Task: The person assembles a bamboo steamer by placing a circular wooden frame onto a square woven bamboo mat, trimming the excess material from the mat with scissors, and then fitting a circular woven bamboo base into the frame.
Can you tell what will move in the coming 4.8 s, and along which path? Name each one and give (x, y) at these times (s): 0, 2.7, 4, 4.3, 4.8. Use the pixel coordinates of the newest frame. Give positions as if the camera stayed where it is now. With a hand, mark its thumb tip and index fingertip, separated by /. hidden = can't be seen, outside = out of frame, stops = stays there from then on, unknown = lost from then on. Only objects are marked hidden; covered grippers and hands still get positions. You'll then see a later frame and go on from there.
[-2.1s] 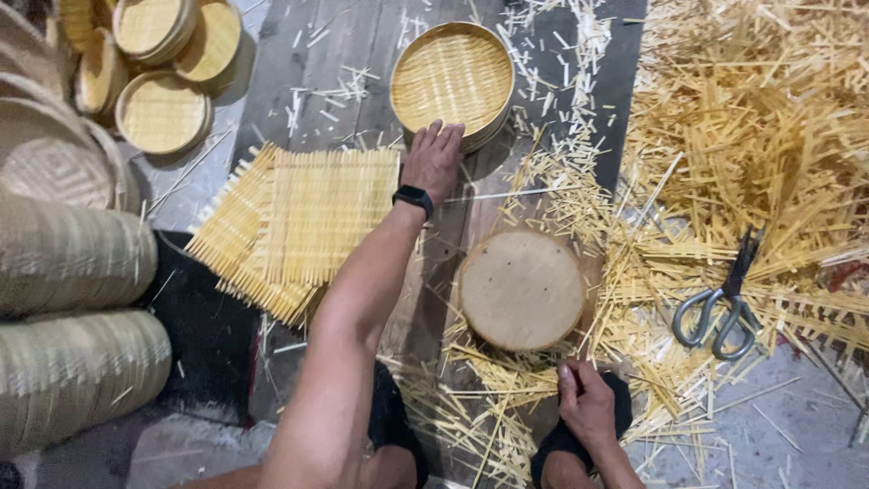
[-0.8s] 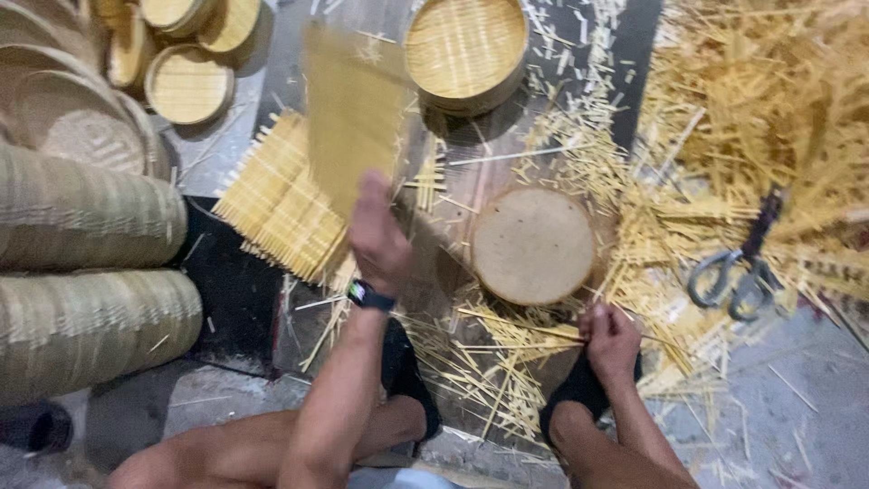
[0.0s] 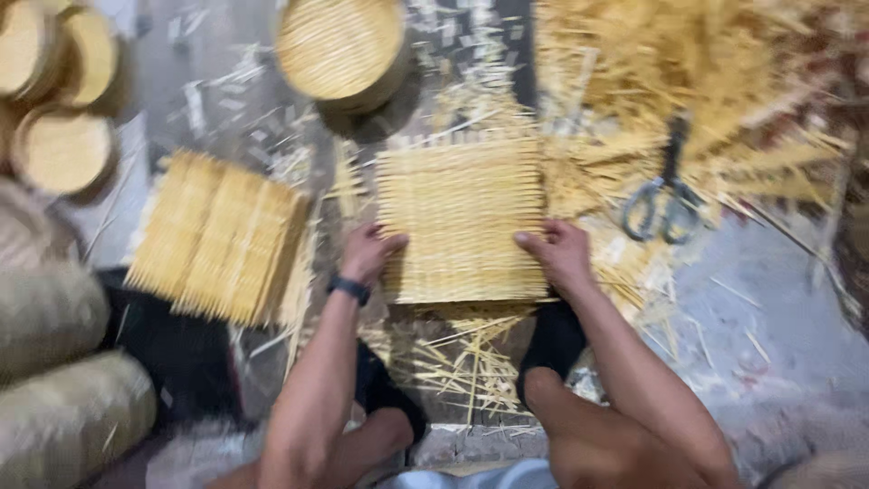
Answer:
woven bamboo mat: (460, 220) (487, 234) stops
bunch of bamboo hoops: hidden outside (729, 314) (807, 280) (807, 280)
thin bamboo hoop: hidden hidden (808, 313) (632, 287) (541, 318)
left hand: (405, 240)/(392, 228) (379, 206)/(371, 201) (333, 211)/(325, 197) (460, 199)/(477, 153) (452, 189)/(482, 239)
right hand: (518, 238)/(530, 231) outside (845, 281)/outside (801, 330)/(781, 330) (479, 285)/(462, 251)

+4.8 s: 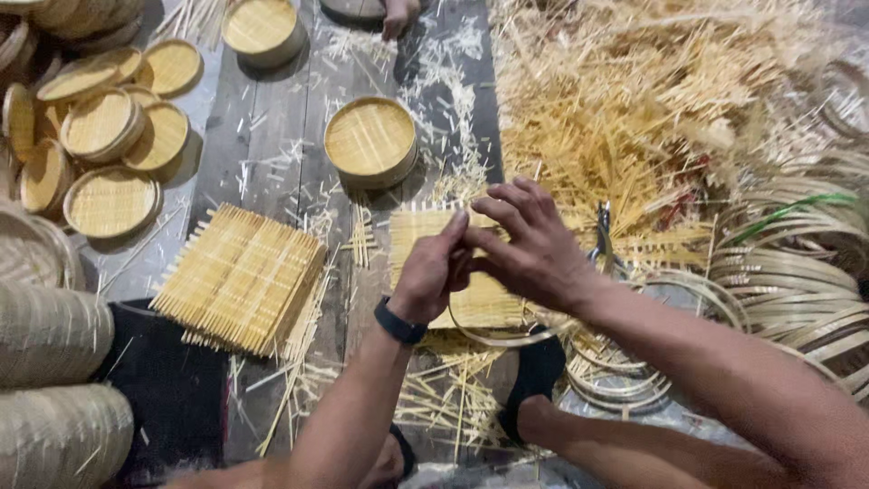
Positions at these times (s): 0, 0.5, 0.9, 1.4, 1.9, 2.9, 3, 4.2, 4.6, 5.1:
thin bamboo hoop: (505, 285) (486, 250) (502, 308) (505, 347) (469, 307) (445, 284) (444, 263) (426, 289) stops
left hand: (449, 212)/(465, 246) (453, 197)/(456, 198) (445, 227)/(451, 243) (411, 226)/(429, 273) (410, 242)/(404, 264) (382, 231)/(379, 251) (373, 232)/(377, 251) (375, 299)/(370, 295) (382, 306)/(377, 302) (375, 303)/(369, 300)
right hand: (469, 259)/(465, 222) (464, 222)/(471, 210) (456, 234)/(476, 226) (433, 274)/(446, 265) (455, 244)/(485, 253) (495, 221)/(506, 248) (506, 218)/(502, 247) (472, 275)/(475, 271) (476, 282)/(482, 279) (470, 279)/(476, 273)

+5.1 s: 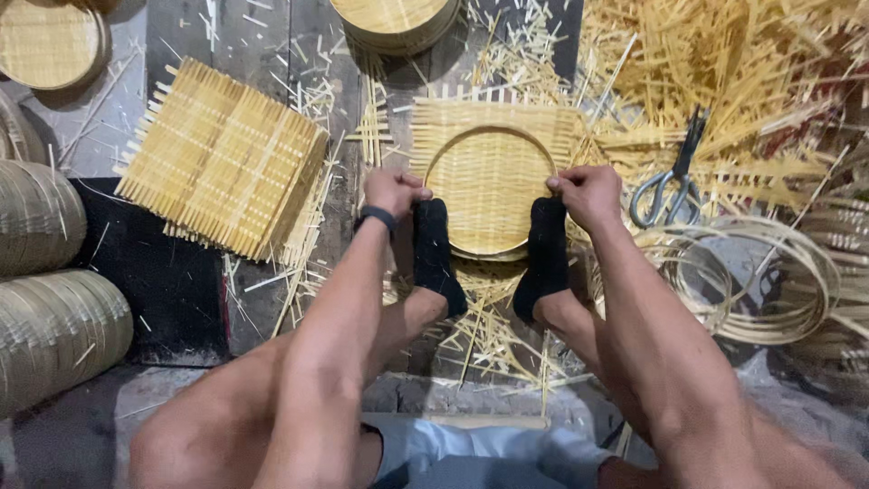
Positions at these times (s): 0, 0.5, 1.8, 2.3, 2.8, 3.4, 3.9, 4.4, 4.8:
woven bamboo mat: (492, 177) (500, 176) (501, 175) (472, 187) (464, 182) (492, 195) (489, 207) (491, 203) (499, 205)
round wooden mold: hidden hidden (500, 185) (464, 185) (460, 182) (492, 197) (490, 209) (492, 207) (499, 207)
metal scissors: (678, 174) (678, 174) (678, 174) (678, 174) (678, 186) (624, 217) (595, 202) (606, 224) (570, 225)
bunch of bamboo hoops: (733, 281) (733, 281) (733, 281) (704, 324) (721, 323) stops
thin bamboo hoop: (490, 190) (500, 187) (499, 172) (463, 186) (458, 182) (489, 197) (487, 208) (489, 207) (497, 206)
left hand: (425, 188)/(418, 182) (491, 136)/(491, 130) (501, 145)/(485, 121) (436, 225)/(436, 206) (490, 196)/(446, 156) (502, 238)/(493, 166) (472, 236)/(500, 169) (497, 243)/(487, 169) (504, 239)/(497, 170)
right hand: (551, 178)/(562, 169) (447, 254)/(456, 209) (662, 260)/(677, 219) (662, 273)/(665, 253) (632, 217)/(664, 204) (597, 232)/(597, 248) (559, 224)/(559, 246) (577, 245)/(597, 264) (564, 251)/(586, 256)

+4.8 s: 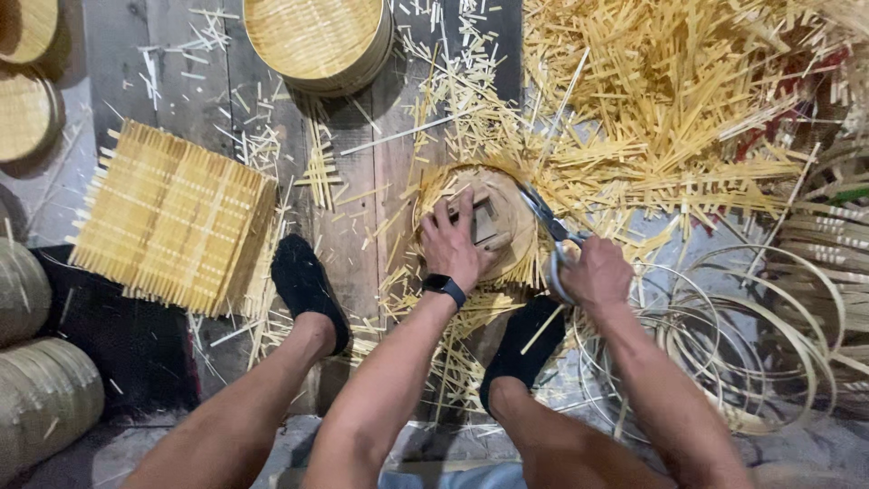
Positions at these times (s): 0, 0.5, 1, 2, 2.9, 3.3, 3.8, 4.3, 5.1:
woven bamboo mat: (475, 224) (487, 227) (502, 233) (478, 227) (473, 238) (462, 234) (464, 240) (454, 242) (466, 257)
round wooden mold: (478, 224) (483, 228) (494, 233) (468, 227) (466, 240) (455, 234) (458, 240) (447, 245) (473, 257)
metal scissors: (557, 234) (573, 224) (565, 213) (561, 213) (547, 205) (538, 211) (534, 213) (609, 190) (609, 190)
thin bamboo hoop: (475, 224) (487, 227) (502, 233) (478, 227) (473, 238) (462, 234) (464, 240) (454, 242) (466, 257)
left hand: (488, 256)/(468, 188) (479, 264)/(488, 197) (487, 248)/(513, 198) (488, 263)/(457, 198) (448, 275)/(476, 207) (468, 257)/(442, 191) (450, 257)/(476, 205) (444, 187)/(436, 174) (423, 245)/(412, 241)
right hand: (560, 258)/(587, 260) (568, 242)/(593, 236) (564, 230)/(594, 225) (568, 233)/(590, 221) (551, 227)/(576, 216) (542, 228)/(569, 216) (554, 226)/(569, 220) (553, 234)/(562, 225) (525, 267)/(527, 270)

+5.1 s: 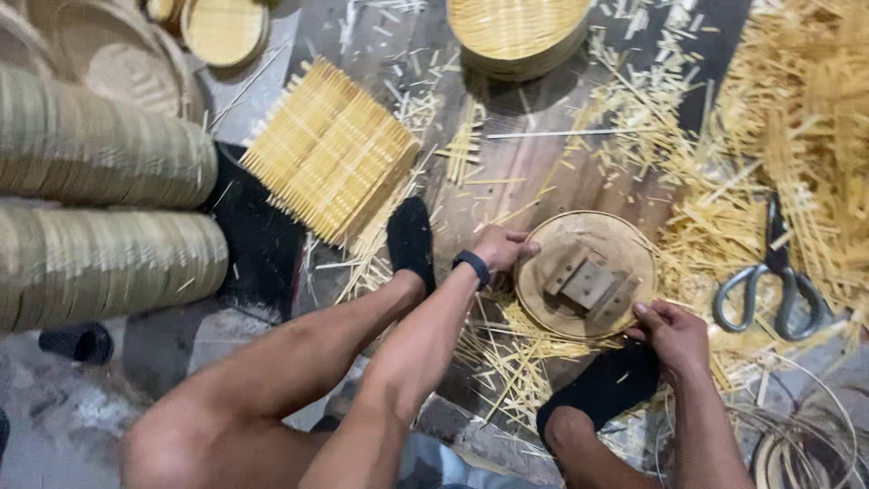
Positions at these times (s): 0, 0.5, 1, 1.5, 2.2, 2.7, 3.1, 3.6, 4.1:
woven bamboo mat: (585, 274) (577, 248) (597, 245) (554, 223) (613, 105) outside outside stops
round wooden mold: (585, 277) (576, 249) (619, 257) (692, 286) (630, 309) (622, 323) (609, 262) (584, 217) (584, 217)
thin bamboo hoop: (585, 274) (577, 248) (597, 245) (554, 223) (613, 105) outside outside stops
woven bamboo mat: (326, 147) (326, 147) (326, 147) (326, 147) (326, 147) (326, 147) (326, 147) (329, 152) (288, 90)
left hand: (539, 248)/(527, 241) (536, 276)/(539, 276) (566, 253)/(571, 225) (526, 172)/(525, 181) (565, 180)/(579, 163) (507, 71)/(519, 63) (568, 198)/(562, 200) (369, 182)/(363, 177) (361, 179)/(348, 154)
right hand: (640, 307)/(640, 312) (615, 301)/(609, 306) (595, 288)/(649, 258) (705, 328)/(686, 295) (645, 347)/(645, 317) (646, 349)/(640, 318) (651, 293)/(623, 278) (633, 306)/(621, 303) (654, 295)/(632, 295)

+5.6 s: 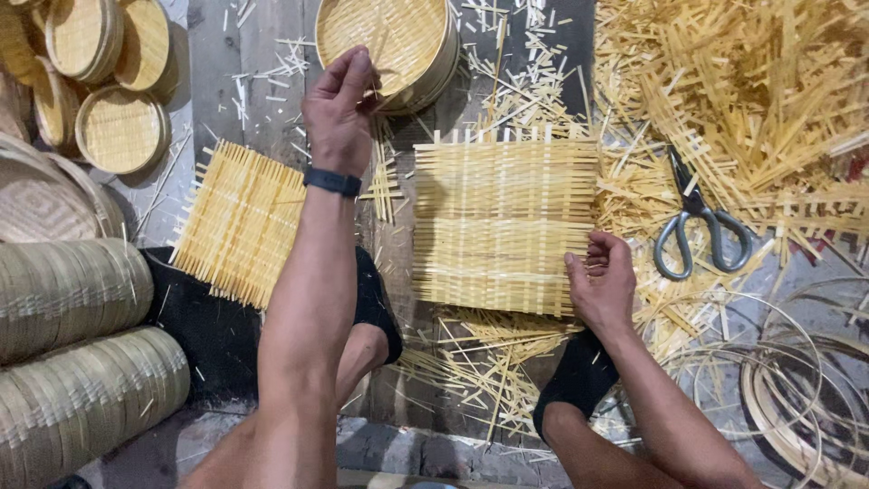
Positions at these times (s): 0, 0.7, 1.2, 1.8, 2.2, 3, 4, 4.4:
woven bamboo mat: (504, 224) (540, 241) stops
thin bamboo hoop: hidden outside (720, 323) (617, 475) (561, 349) (523, 234) (518, 192) (520, 194)
left hand: (380, 71)/(379, 55) (415, 174)/(405, 159) (574, 277)/(579, 254) (486, 217)/(507, 309) (443, 217)/(484, 236) (416, 173)/(425, 202) (452, 194)/(444, 186) (456, 195)/(448, 191)
right hand: (568, 258)/(592, 237) (804, 319)/(841, 311) (809, 302)/(799, 300) (501, 330)/(529, 312) (581, 234)/(602, 212) (649, 203)/(621, 210) (589, 191)/(597, 183) (590, 193)/(599, 184)

